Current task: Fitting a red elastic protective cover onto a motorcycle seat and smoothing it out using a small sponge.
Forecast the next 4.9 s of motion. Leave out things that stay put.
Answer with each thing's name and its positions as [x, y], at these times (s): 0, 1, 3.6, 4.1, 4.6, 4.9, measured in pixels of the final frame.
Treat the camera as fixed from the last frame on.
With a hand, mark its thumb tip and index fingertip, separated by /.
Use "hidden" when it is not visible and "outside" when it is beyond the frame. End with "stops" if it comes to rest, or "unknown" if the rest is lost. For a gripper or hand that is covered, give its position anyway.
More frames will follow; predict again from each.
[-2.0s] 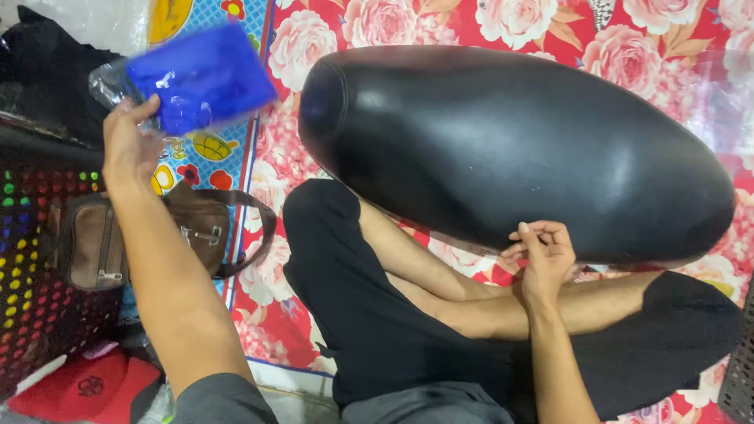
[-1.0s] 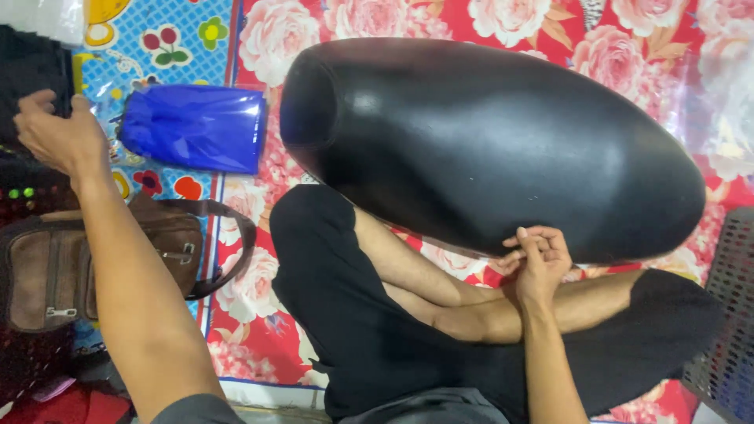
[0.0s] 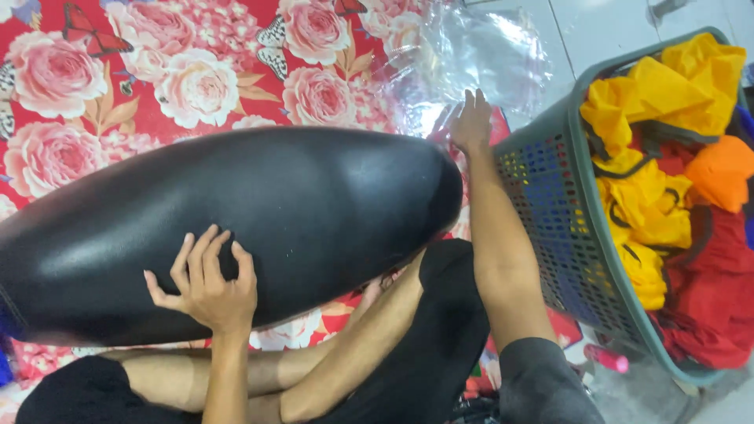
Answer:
red elastic seat cover with black trim: [713, 289] [713, 289] outside [555, 196] [259, 172] [153, 341]
left hand: [230, 240]/[228, 234] [224, 236]/[223, 224] [256, 236]/[255, 225] [444, 267]/[380, 225] [23, 340]/outside outside
right hand: [458, 107]/[468, 92] [495, 106]/[499, 79] outside unknown

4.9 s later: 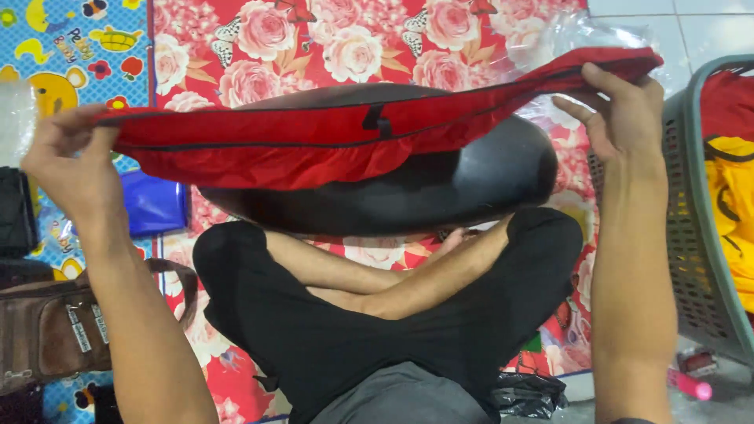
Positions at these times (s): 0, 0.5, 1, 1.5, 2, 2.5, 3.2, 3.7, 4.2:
red elastic seat cover with black trim: [353, 141] [354, 129] [354, 125] [357, 129] [361, 134] [355, 134] [358, 136] stops
left hand: [110, 123]/[96, 110] [190, 202]/[177, 192] [327, 178]/[336, 149] [356, 164]/[359, 157] [362, 169]/[361, 165] [370, 175]/[368, 167] [372, 174]/[372, 170] [387, 177]/[375, 167] [368, 172]/[366, 166]
right hand: [599, 71]/[599, 62] [528, 183]/[535, 168] [384, 163]/[380, 150] [380, 158]/[374, 154] [370, 174]/[369, 158] [388, 156]/[382, 173] [386, 160]/[385, 171] [371, 175]/[379, 167] [390, 172]/[389, 169]

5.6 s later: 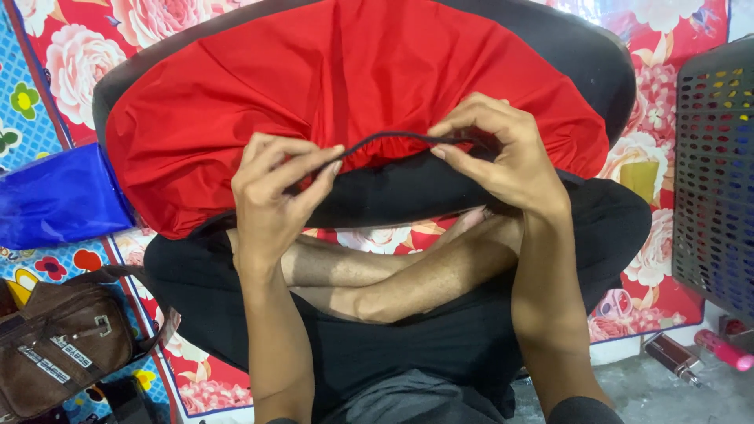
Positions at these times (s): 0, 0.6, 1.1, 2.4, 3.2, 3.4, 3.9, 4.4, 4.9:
red elastic seat cover with black trim: [348, 88] [341, 93] [336, 98] [316, 98] [305, 103] [307, 103] [305, 104] [301, 101] [284, 101]
left hand: [337, 158]/[340, 149] [283, 156]/[292, 166] [261, 168]/[270, 184] [299, 147]/[311, 149] [323, 157]/[328, 160] [314, 150]/[321, 172] [309, 148]/[312, 178] [321, 165]/[323, 157] [205, 157]/[209, 153]
right hand: [433, 145]/[434, 138] [447, 136]/[446, 157] [468, 133]/[450, 162] [467, 114]/[463, 132] [450, 130]/[446, 130] [454, 125]/[452, 140] [462, 119]/[461, 145] [441, 130]/[440, 125] [436, 119]/[436, 129]

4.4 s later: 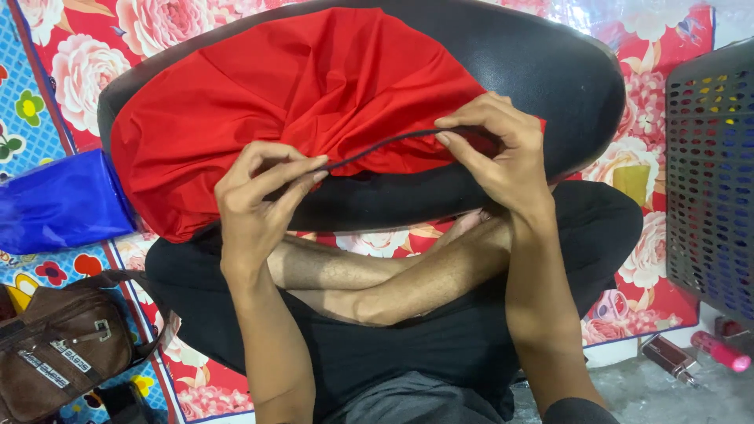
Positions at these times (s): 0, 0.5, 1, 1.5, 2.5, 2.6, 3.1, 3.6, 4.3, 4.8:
red elastic seat cover with black trim: [300, 104] [284, 104] [284, 102] [290, 105] stops
left hand: [320, 166]/[322, 158] [206, 160]/[210, 156] [351, 149]/[361, 137] [289, 152]/[291, 155] [314, 161]/[320, 166] [311, 158]/[320, 174] [305, 144]/[309, 178] [331, 171]/[332, 165] [277, 186]/[283, 159] [285, 164]/[287, 170]
right hand: [437, 132]/[436, 126] [432, 120]/[432, 130] [436, 152]/[435, 144] [443, 142]/[447, 152] [437, 146]/[437, 147] [440, 138]/[441, 154] [450, 114]/[459, 150] [437, 135]/[433, 144] [451, 121]/[450, 133] [449, 141]/[445, 132]

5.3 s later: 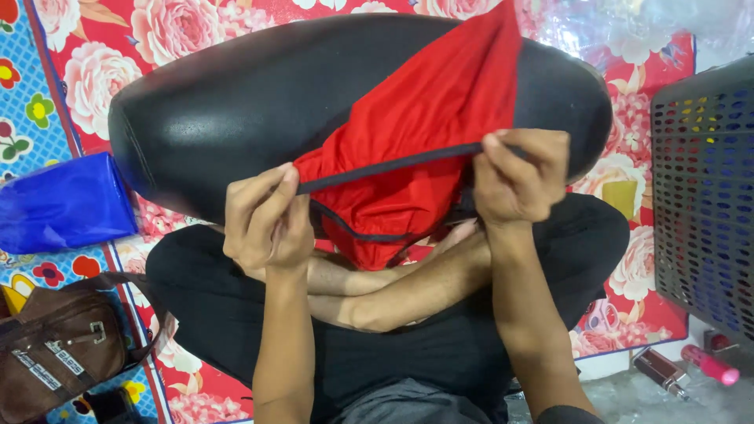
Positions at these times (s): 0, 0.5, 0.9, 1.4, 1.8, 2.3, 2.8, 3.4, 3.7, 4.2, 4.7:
red elastic seat cover with black trim: [412, 141] [397, 146] [403, 148] [404, 149] [401, 150] [401, 150] [402, 149] [389, 135] [364, 144] [364, 138] [361, 138]
left hand: [291, 169]/[297, 171] [262, 169]/[268, 173] [315, 166]/[310, 161] [298, 155]/[301, 186] [290, 146]/[293, 179] [293, 146]/[299, 176] [315, 176]/[330, 168] [372, 177]/[378, 168] [295, 167]/[298, 169] [284, 171]/[287, 174] [292, 160]/[297, 157]
right hand: [492, 134]/[486, 142] [482, 150]/[485, 161] [458, 130]/[454, 122] [459, 132]/[458, 158] [473, 118]/[477, 147] [471, 118]/[475, 148] [442, 139]/[441, 133] [405, 196]/[408, 192] [415, 169]/[420, 171] [454, 153]/[456, 154] [379, 185]/[405, 175]

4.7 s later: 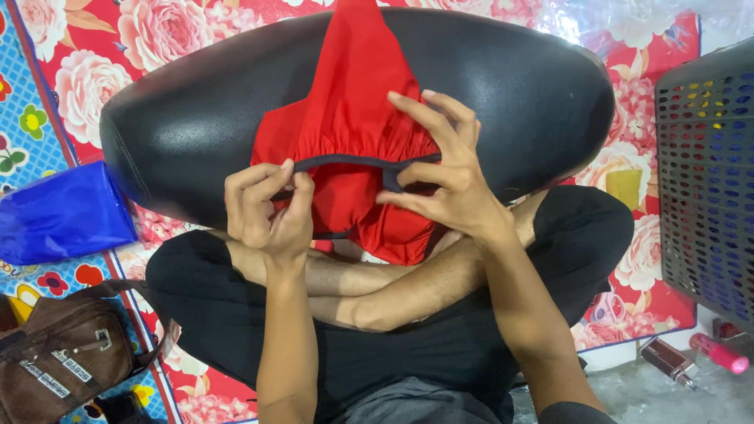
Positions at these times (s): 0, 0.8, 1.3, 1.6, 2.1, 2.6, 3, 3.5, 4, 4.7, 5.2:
red elastic seat cover with black trim: [353, 141] [353, 144] [355, 151] [348, 163] [341, 153] [339, 152] [339, 152] [342, 151] [341, 147] [377, 185] [364, 144]
left hand: [285, 165]/[288, 162] [269, 166]/[273, 166] [306, 164]/[317, 156] [302, 166]/[305, 197] [426, 183]/[400, 171] [350, 148]/[364, 146] [358, 147]/[368, 141] [366, 179]/[371, 173] [388, 184]/[374, 155] [304, 266]/[274, 270] [299, 160]/[304, 158]
right hand: [373, 189]/[399, 178] [427, 147]/[418, 160] [416, 155]/[407, 139] [417, 153]/[417, 174] [409, 152]/[409, 166] [411, 152]/[403, 166] [415, 150]/[401, 163] [405, 158]/[400, 151] [391, 168]/[386, 175] [521, 188]/[530, 204] [437, 136]/[449, 148]

